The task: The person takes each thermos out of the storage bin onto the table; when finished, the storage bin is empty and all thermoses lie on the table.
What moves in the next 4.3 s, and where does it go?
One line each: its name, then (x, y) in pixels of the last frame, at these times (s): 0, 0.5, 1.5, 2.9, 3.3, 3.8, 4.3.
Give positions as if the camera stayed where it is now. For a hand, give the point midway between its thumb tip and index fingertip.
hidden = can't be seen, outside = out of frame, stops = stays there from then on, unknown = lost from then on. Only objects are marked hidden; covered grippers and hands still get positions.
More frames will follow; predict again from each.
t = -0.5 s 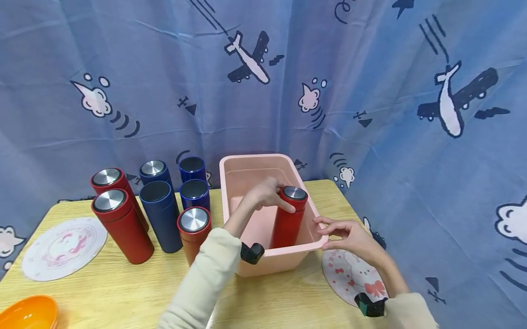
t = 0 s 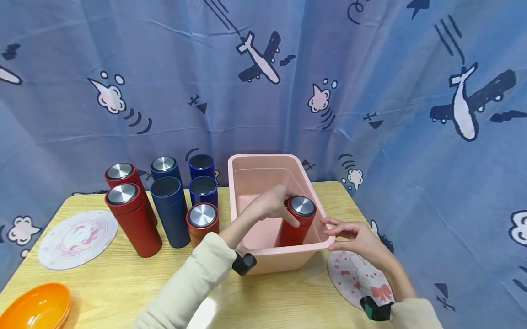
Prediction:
red thermos with silver lid: (296, 226) (298, 233) (298, 230) (275, 197) (254, 213) (222, 235) (186, 257)
left hand: (309, 214) (309, 221) (312, 219) (292, 160) (270, 174) (235, 201) (192, 224)

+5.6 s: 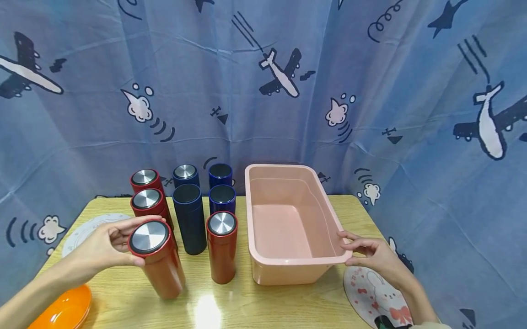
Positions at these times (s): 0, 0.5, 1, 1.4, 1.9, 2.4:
red thermos with silver lid: (159, 260) (166, 254) (178, 251) (185, 250) (188, 251) hidden
left hand: (164, 237) (171, 231) (185, 226) (192, 226) (195, 230) unknown

